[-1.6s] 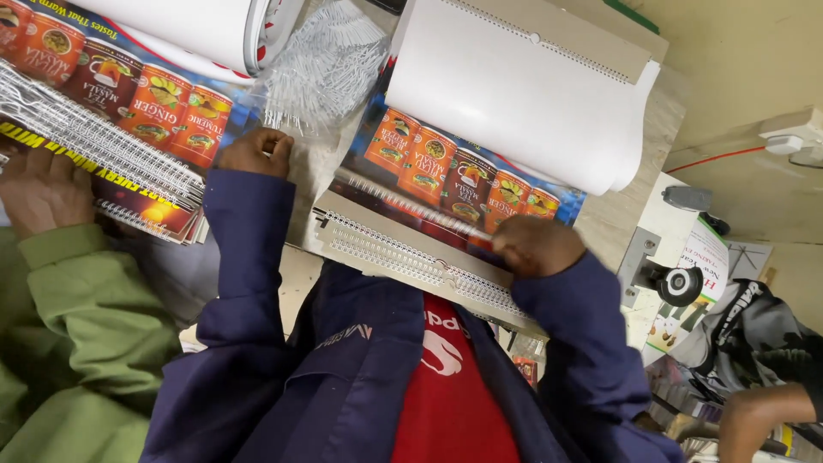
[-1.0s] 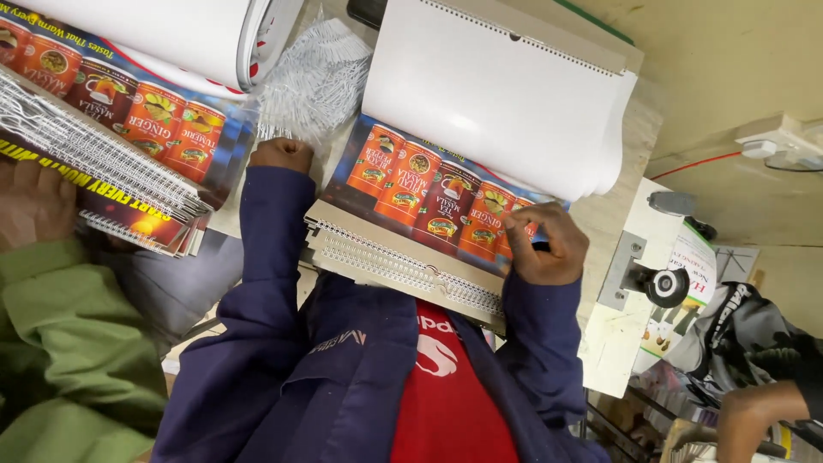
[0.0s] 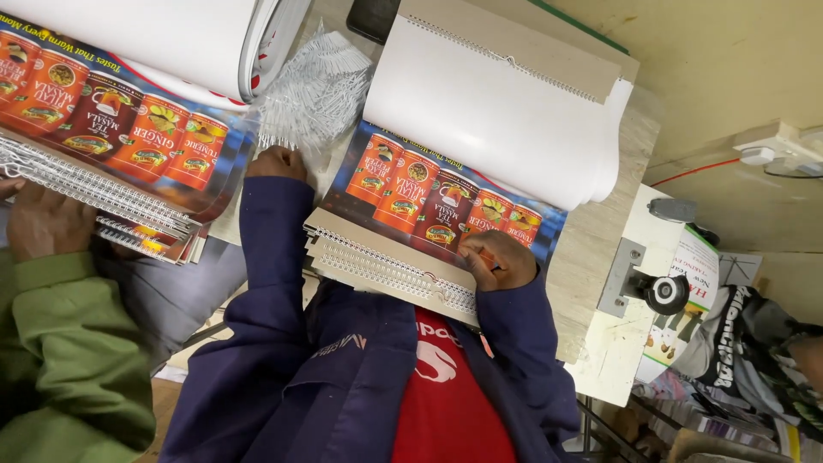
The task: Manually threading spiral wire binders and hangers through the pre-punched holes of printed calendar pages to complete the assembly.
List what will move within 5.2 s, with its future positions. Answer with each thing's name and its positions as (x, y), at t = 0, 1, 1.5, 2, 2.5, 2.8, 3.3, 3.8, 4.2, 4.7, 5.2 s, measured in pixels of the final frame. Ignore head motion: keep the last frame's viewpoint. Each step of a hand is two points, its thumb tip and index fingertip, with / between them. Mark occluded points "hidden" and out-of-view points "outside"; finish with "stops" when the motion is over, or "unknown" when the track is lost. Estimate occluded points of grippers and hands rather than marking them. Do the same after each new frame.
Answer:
white wire hanger: hidden (286, 166) (486, 238) (474, 274) (462, 244) (458, 251) (440, 258) (433, 259) (440, 251) (460, 255) (459, 253)
left hand: (292, 156)/(293, 165) (273, 172)/(275, 174) (464, 245)/(467, 251) (411, 258)/(418, 259) (307, 162)/(297, 174) (300, 174)/(297, 188) (295, 163)/(289, 156) (283, 159)/(277, 154) (280, 156)/(276, 154) (292, 157)/(284, 152) (304, 163)/(294, 161)
right hand: (466, 245)/(463, 252) (438, 259)/(435, 246) (475, 242)/(475, 231) (484, 258)/(485, 260) (483, 253)/(481, 246) (483, 255)/(480, 254) (455, 264)/(451, 267) (441, 268)/(440, 267) (438, 258)/(450, 242) (455, 254)/(458, 248) (448, 253)/(459, 250)

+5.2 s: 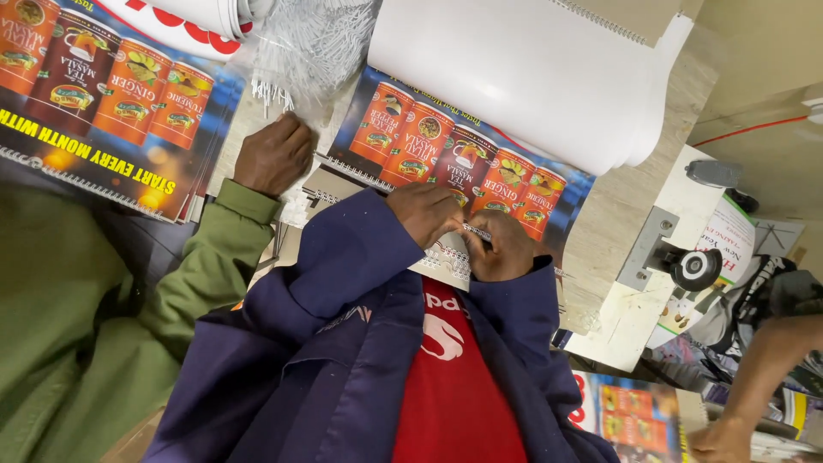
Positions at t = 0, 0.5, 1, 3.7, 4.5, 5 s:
spiral-bound spice calendar: (460, 161) (458, 162) (461, 164) (521, 77) stops
white wire hanger: hidden hidden hidden (246, 114) (509, 213) (483, 235)
left hand: (301, 123)/(289, 121) (463, 231)/(451, 225) (463, 239)/(463, 222) (238, 141)/(251, 148) (448, 245)/(456, 220) (434, 233)/(430, 221)
right hand: (456, 228)/(469, 226) (456, 229)/(459, 235) (455, 232)/(460, 233) outside/(278, 439) (499, 222)/(496, 215) (480, 249)/(488, 240)

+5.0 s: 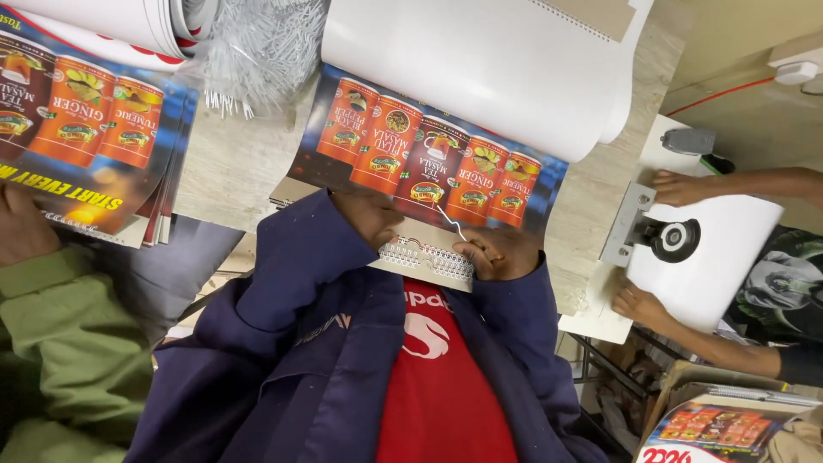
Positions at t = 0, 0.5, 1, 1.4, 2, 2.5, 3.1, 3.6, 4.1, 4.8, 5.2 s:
spiral-bound spice calendar: (432, 154) (426, 152) (422, 150) (414, 154) (406, 163) (419, 163) (421, 158) (418, 158) (426, 155) (421, 157) (418, 157)
white wire hanger: (455, 226) (448, 231) (434, 239) (417, 232) (400, 226) (418, 215) (434, 220) (446, 219) (437, 221) stops
left hand: (405, 229)/(401, 217) (402, 218)/(395, 212) (402, 228)/(391, 218) (403, 228)/(396, 218) (366, 209)/(359, 226) (409, 217)/(410, 202) (429, 212)/(422, 208) (442, 212)/(428, 201) (431, 215)/(420, 213) (433, 223)/(426, 212) (408, 223)/(415, 198)
right hand: (453, 241)/(461, 231) (462, 229)/(462, 228) (447, 244)/(452, 246) (425, 237)/(432, 244) (411, 236)/(411, 240) (431, 228)/(436, 219) (430, 219)/(432, 219) (428, 215)/(437, 207) (432, 224)/(441, 217) (434, 217)/(435, 227) (434, 214)/(440, 223)

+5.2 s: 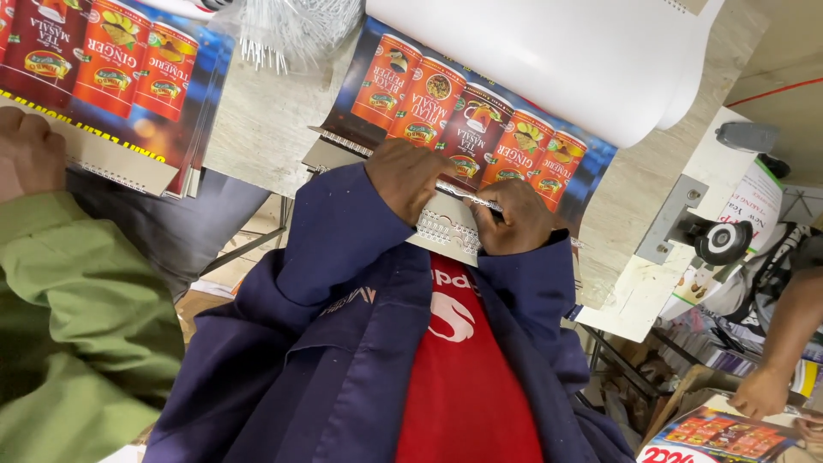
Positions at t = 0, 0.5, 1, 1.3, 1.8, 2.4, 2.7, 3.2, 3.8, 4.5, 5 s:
spiral-bound spice calendar: (472, 129) (464, 133) (463, 131) (543, 51) (537, 24) stops
spiral-bound spice calendar: hidden hidden hidden (464, 140) (464, 140) (464, 140) (464, 140) (474, 135) (480, 131) (473, 129) (471, 132)
white wire hanger: (468, 198) (461, 196) (453, 197) outside outside outside outside hidden hidden hidden hidden
white wire hanger: hidden hidden hidden hidden hidden (241, 88) (466, 183) (494, 199) (490, 194) (475, 213) (458, 215)
left hand: (443, 200)/(453, 174) (428, 181)/(433, 179) (260, 107)/(251, 104) (279, 86)/(280, 91) (267, 86)/(274, 98) (231, 107)/(235, 98) (407, 170)/(420, 179) (326, 178)/(340, 168) (439, 195)/(416, 206) (438, 199)/(421, 200) (431, 203)/(426, 197)
right hand: (470, 192)/(475, 202) (465, 198)/(472, 201) (477, 208)/(478, 197) (740, 128)/(751, 130) (488, 185)/(504, 128) (480, 188)/(486, 154) (457, 203)/(457, 173) (501, 211)/(494, 206) (506, 204)/(496, 202) (497, 219)/(493, 221) (474, 224)/(473, 229)

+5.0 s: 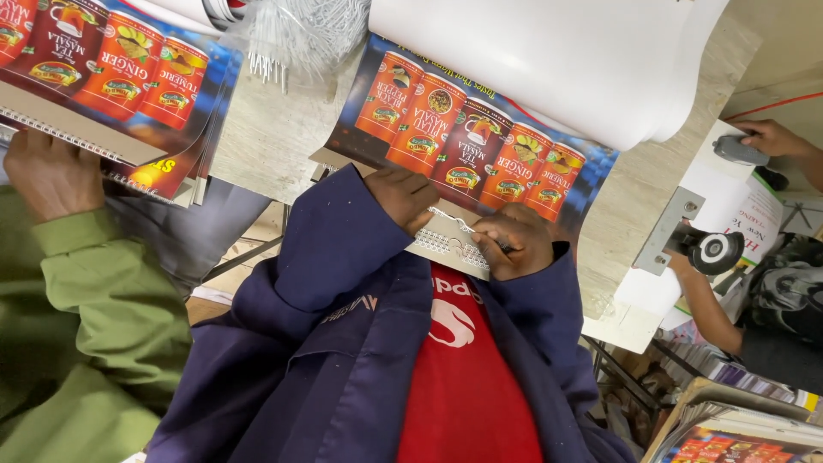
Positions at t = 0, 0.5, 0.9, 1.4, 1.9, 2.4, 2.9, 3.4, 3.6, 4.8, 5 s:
white wire hanger: (459, 224) (454, 219) (445, 210) (453, 205) (471, 219) (480, 224) (473, 220) stops
left hand: (433, 212)/(428, 206) (420, 197)/(410, 208) (424, 194)/(406, 210) (433, 193)/(431, 190) (463, 212)/(456, 204) (447, 213)/(454, 205) (462, 211)/(456, 201) (455, 212)/(452, 204) (454, 213)/(448, 209) (445, 210)/(455, 200) (445, 210)/(454, 201)
right hand: (475, 233)/(473, 237) (469, 230)/(468, 237) (458, 221)/(456, 226) (460, 217)/(469, 209) (458, 217)/(467, 214) (461, 216)/(468, 220) (457, 220)/(472, 214) (467, 224)/(468, 218) (466, 220)/(470, 223) (454, 222)/(461, 214) (455, 220)/(462, 214)

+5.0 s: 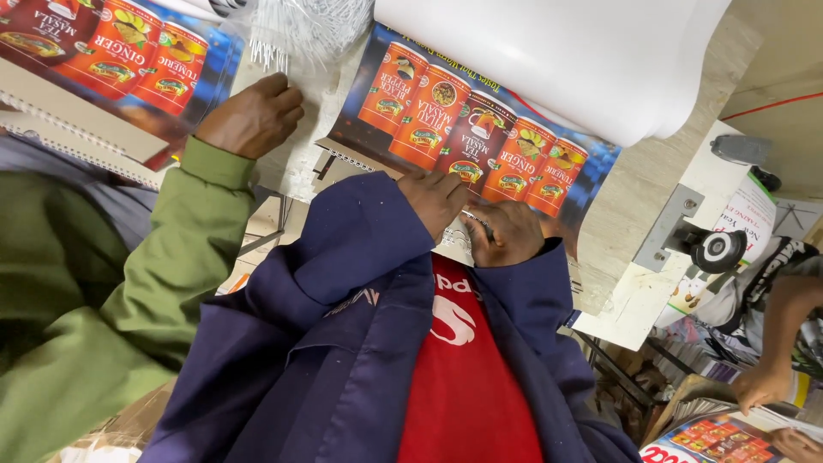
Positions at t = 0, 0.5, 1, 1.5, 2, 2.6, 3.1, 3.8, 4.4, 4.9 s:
spiral-bound spice calendar: (475, 135) (477, 136) (476, 136) (475, 136) (474, 139) (592, 55) (542, 49) stops
white wire hanger: (472, 216) (481, 225) (470, 215) (469, 200) (456, 215) hidden hidden hidden hidden hidden
left hand: (449, 206)/(458, 197) (462, 200)/(463, 200) (476, 223)/(476, 209) (454, 197)/(454, 184) (425, 171)/(413, 164) (305, 80)/(310, 91) (294, 81)/(300, 95) (299, 93)/(304, 102) (289, 83)/(296, 93) (323, 141)/(325, 143)
right hand: (459, 216)/(466, 209) (461, 215)/(470, 213) (469, 213)/(473, 213) (472, 204)/(482, 206) (470, 223)/(470, 216) (766, 170)/(750, 162) (500, 218)/(501, 203) (480, 225)/(482, 209) (472, 226)/(477, 209) (490, 213)/(480, 203)

